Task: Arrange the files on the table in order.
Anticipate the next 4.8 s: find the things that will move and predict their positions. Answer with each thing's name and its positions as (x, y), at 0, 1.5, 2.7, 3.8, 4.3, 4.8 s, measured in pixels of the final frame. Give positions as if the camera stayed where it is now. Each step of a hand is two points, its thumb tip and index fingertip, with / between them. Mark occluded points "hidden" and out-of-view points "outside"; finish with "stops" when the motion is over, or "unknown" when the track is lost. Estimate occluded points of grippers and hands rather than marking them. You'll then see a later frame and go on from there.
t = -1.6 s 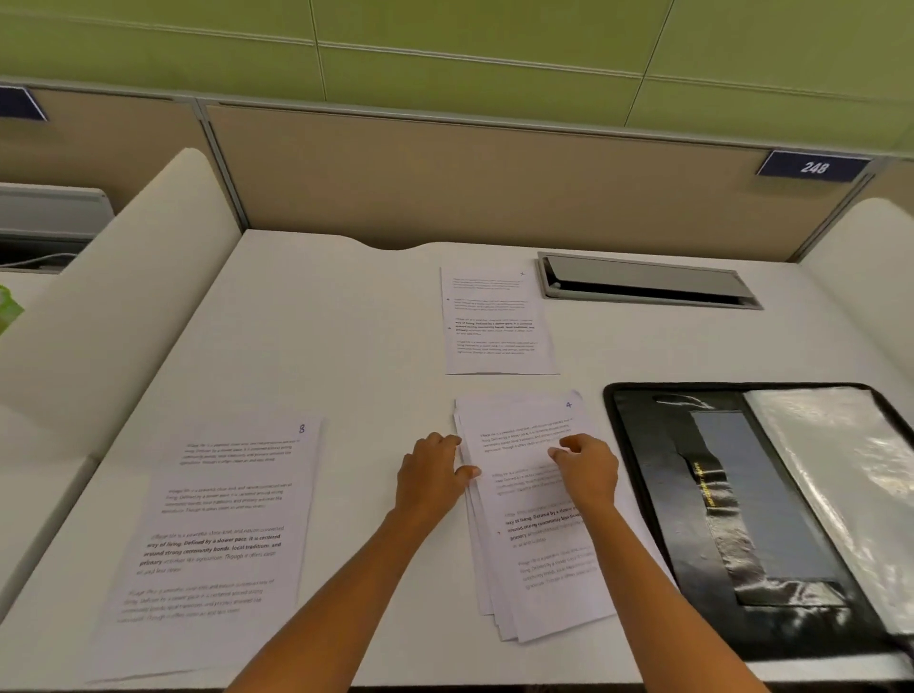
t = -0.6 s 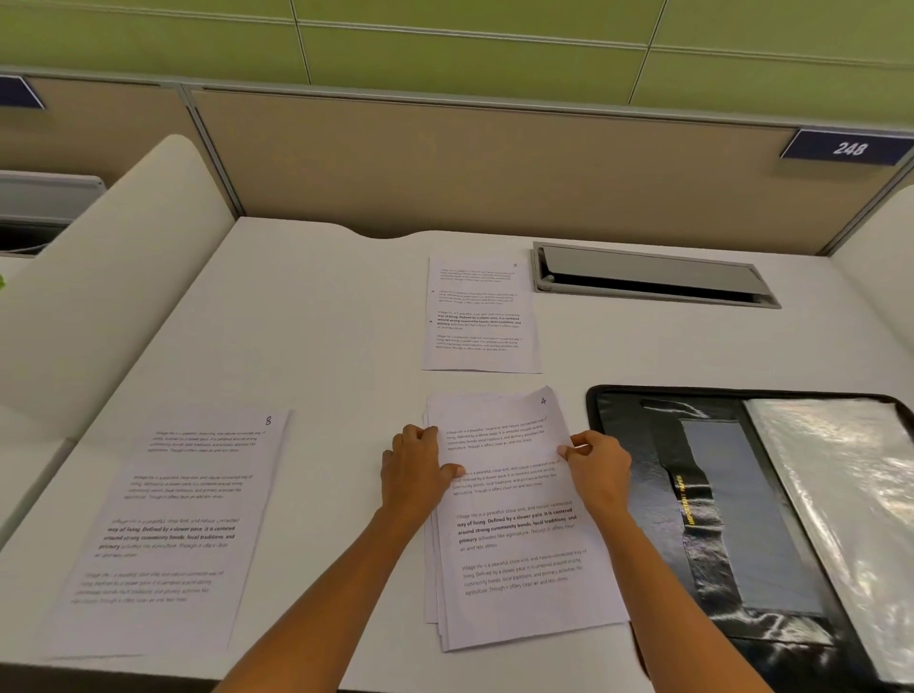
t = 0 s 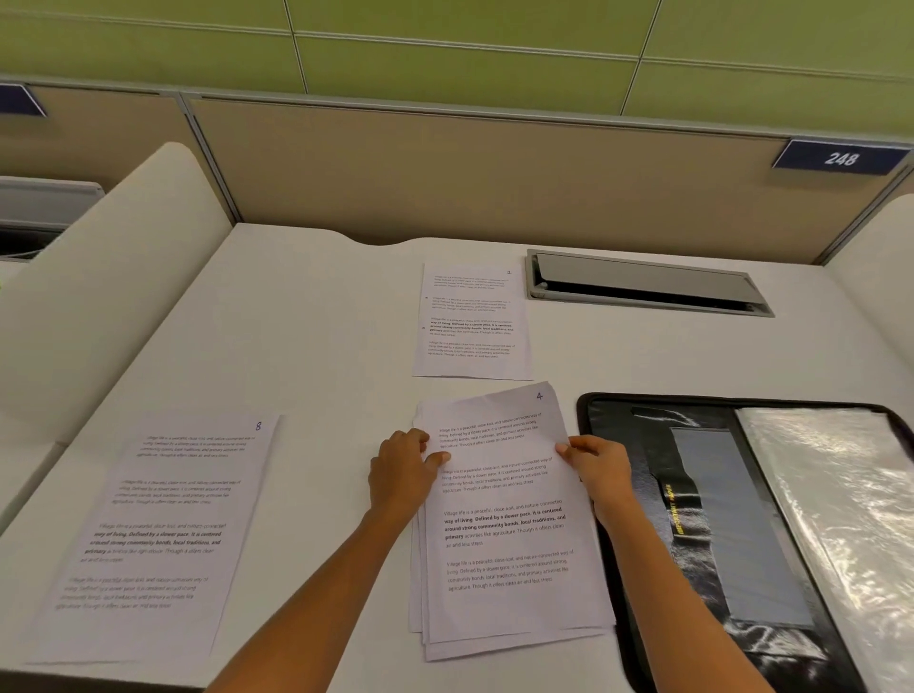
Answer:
printed sheet numbered 4: (506, 504) (507, 470) (440, 409) (275, 344) (257, 325) (262, 325)
left hand: (446, 449)/(425, 435) (439, 429)/(441, 429) (374, 383)/(373, 384) (200, 320)/(200, 319) (187, 318)/(181, 308) (200, 320)/(182, 308)
right hand: (558, 446)/(560, 446) (564, 423)/(562, 421) (499, 383)/(498, 378) (314, 326)/(318, 324) (294, 310)/(298, 309) (303, 307)/(314, 305)

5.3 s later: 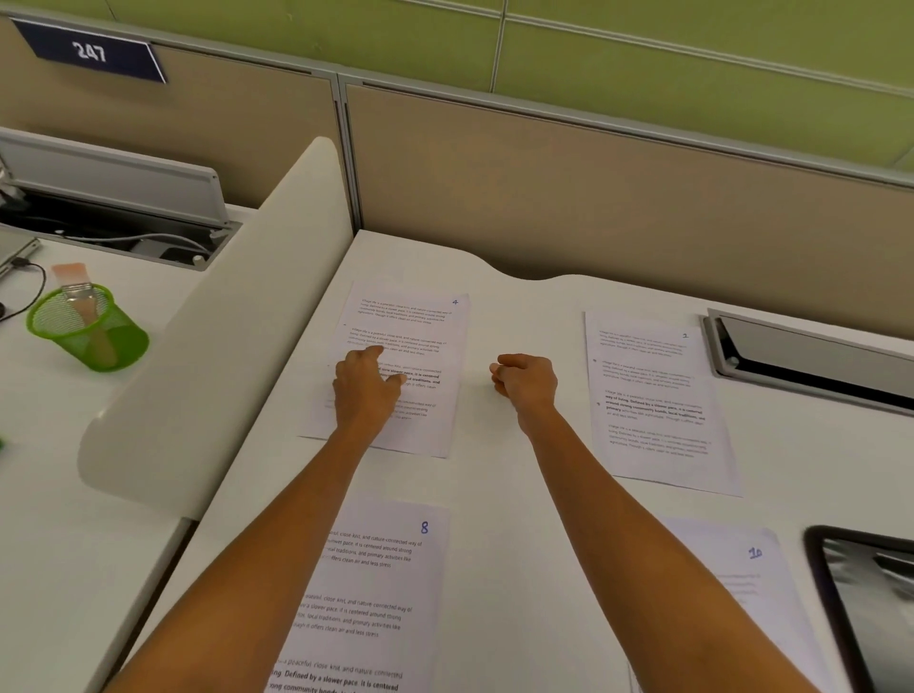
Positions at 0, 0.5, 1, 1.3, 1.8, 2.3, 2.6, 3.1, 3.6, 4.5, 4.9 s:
printed sheet numbered 2: (656, 396) (656, 396) (656, 396) (659, 400) (655, 398) (704, 388) (781, 399) outside outside stops
left hand: (403, 376)/(376, 350) (554, 418)/(524, 393) (630, 439)/(594, 419) (626, 429)/(594, 412) (629, 431)/(596, 414) (679, 414)/(634, 396) (747, 420)/(717, 405) (905, 448)/(898, 441) outside outside outside
right hand: (495, 370)/(502, 361) (615, 408)/(622, 401) (724, 450)/(730, 441) (735, 451)/(746, 441) (737, 448)/(725, 448) (794, 453)/(784, 448) (876, 470)/(863, 465) outside outside outside outside

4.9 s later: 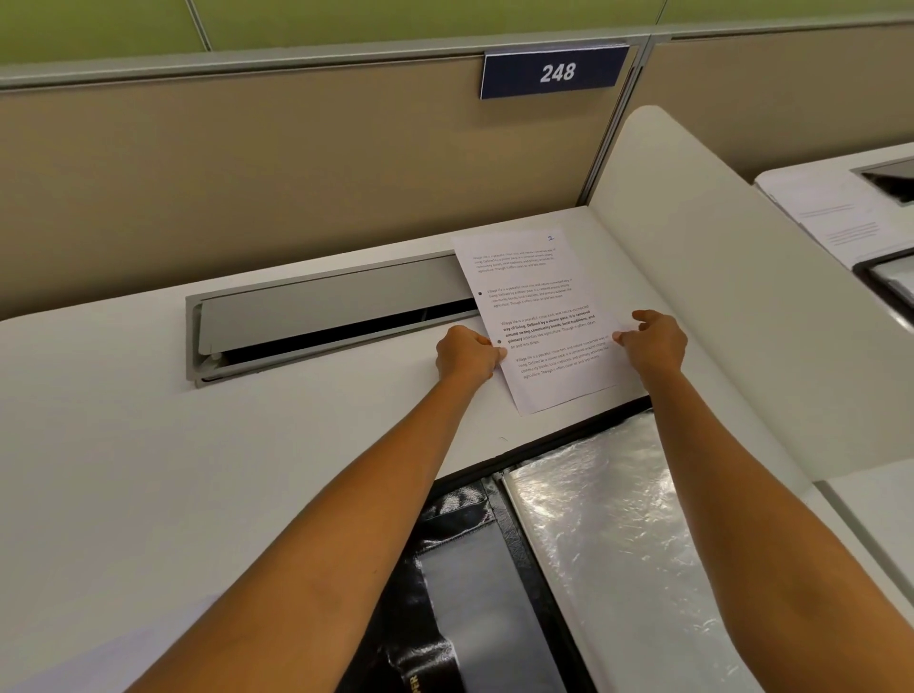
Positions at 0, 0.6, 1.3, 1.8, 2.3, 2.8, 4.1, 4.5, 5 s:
printed sheet numbered 2: (543, 316) (549, 297) stops
printed sheet numbered 10: (121, 657) (121, 657) (121, 657) (121, 657) (121, 657) (121, 657) (121, 657) (121, 657) outside
left hand: (506, 352)/(494, 355) (423, 391)/(389, 361) outside outside outside outside outside outside outside
right hand: (614, 336)/(636, 317) (448, 366)/(463, 348) (54, 510)/(90, 478) outside outside outside (149, 490)/(163, 479) (159, 628)/(211, 618) outside/(236, 666)

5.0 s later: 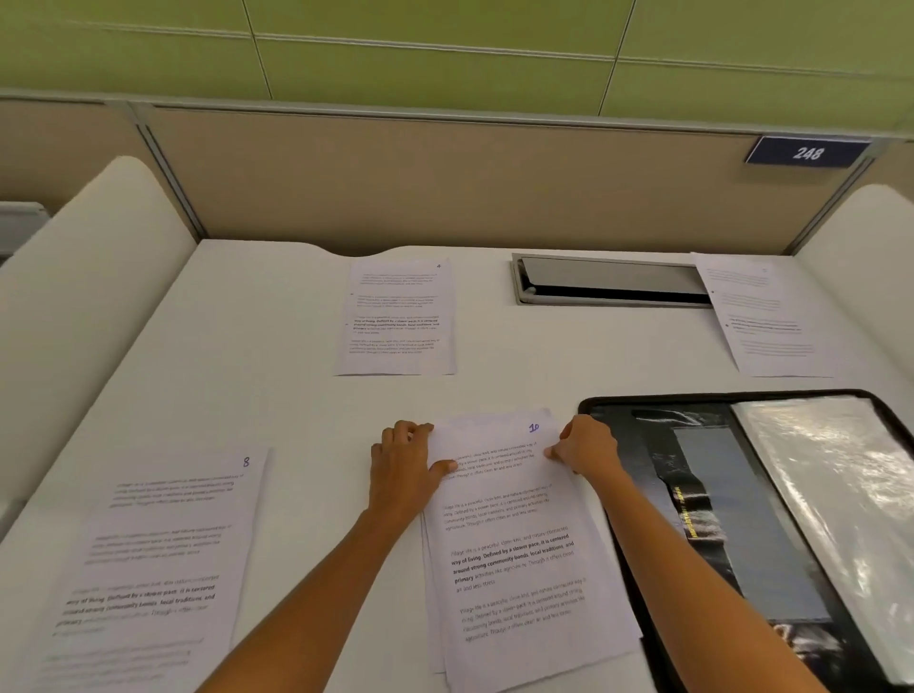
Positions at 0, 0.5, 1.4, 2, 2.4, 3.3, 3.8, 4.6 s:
printed sheet numbered 10: (518, 543) (514, 540) (459, 551) (459, 556) (520, 534) (427, 546) (350, 575) (313, 579)
printed sheet numbered 8: (150, 579) (150, 579) (150, 579) (150, 579) (150, 579) (150, 579) (150, 579) (134, 591)
left hand: (455, 457)/(427, 420) (457, 487)/(416, 445) (374, 485)/(360, 468) (394, 481)/(377, 479) (449, 454)/(439, 457) (365, 469)/(354, 469) (282, 489)/(276, 481) (201, 540)/(195, 499)
right hand: (548, 454)/(565, 448) (570, 450)/(570, 457) (511, 453)/(510, 450) (529, 450)/(531, 446) (567, 450)/(580, 448) (468, 469)/(503, 437) (305, 554)/(339, 506) (265, 570)/(309, 513)

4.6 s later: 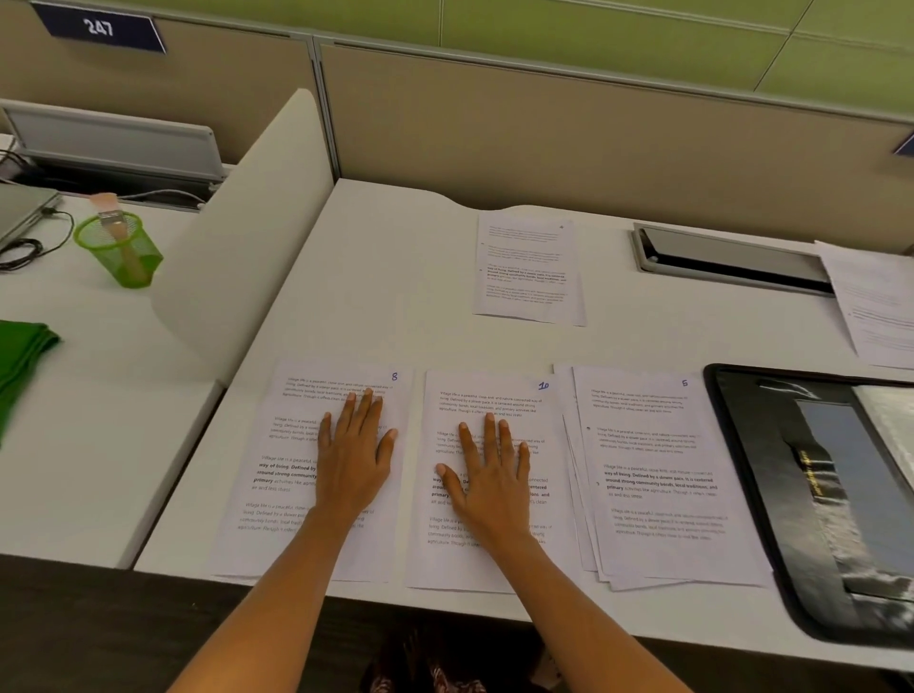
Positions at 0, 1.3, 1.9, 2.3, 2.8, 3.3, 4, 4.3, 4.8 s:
printed sheet numbered 6: (657, 472) (657, 472) (657, 472) (662, 473) (671, 473) (680, 456) (625, 385) (565, 350) (472, 290)
left hand: (388, 431)/(372, 399) (472, 432)/(458, 401) (604, 445)/(581, 412) (625, 468)/(595, 423) (629, 466)/(598, 422) (631, 428)/(589, 390) (556, 356)/(554, 371) (505, 322)/(501, 339) (419, 284)/(418, 284)
right hand: (445, 463)/(471, 424) (482, 453)/(500, 427) (679, 440)/(712, 428) (706, 448)/(718, 439) (721, 439)/(722, 443) (737, 433)/(728, 430) (674, 370)/(669, 367) (619, 353)/(616, 350) (523, 299)/(523, 293)

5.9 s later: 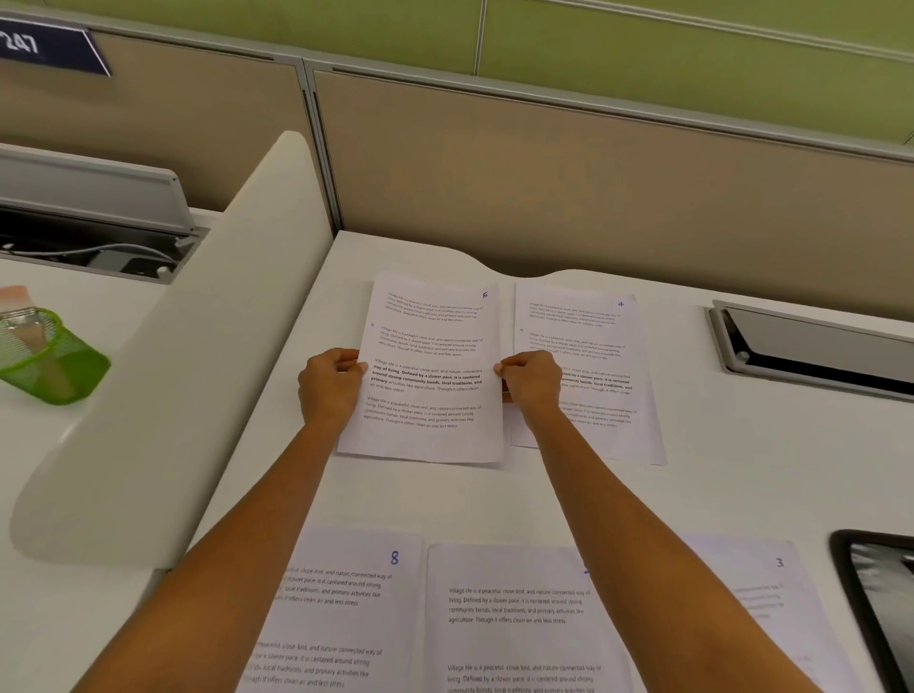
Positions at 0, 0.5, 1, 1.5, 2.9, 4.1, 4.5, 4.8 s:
printed sheet numbered 6: (431, 366) (433, 364) (436, 360) (439, 362) (478, 394) stops
printed sheet numbered 3: (757, 622) (757, 622) (757, 622) (757, 622) outside outside (789, 633) (804, 589)
left hand: (362, 363)/(355, 355) (367, 357)/(357, 345) (368, 356)/(357, 339) (363, 360)/(358, 342) (768, 647)/(722, 575) (786, 677)/(725, 579) (763, 627)/(707, 545) (746, 552)/(703, 508)
right hand: (496, 368)/(496, 368) (507, 365)/(506, 365) (511, 363)/(511, 363) (516, 361)/(521, 355) (835, 618)/(836, 602) (866, 632)/(863, 633) outside/(908, 598) outside

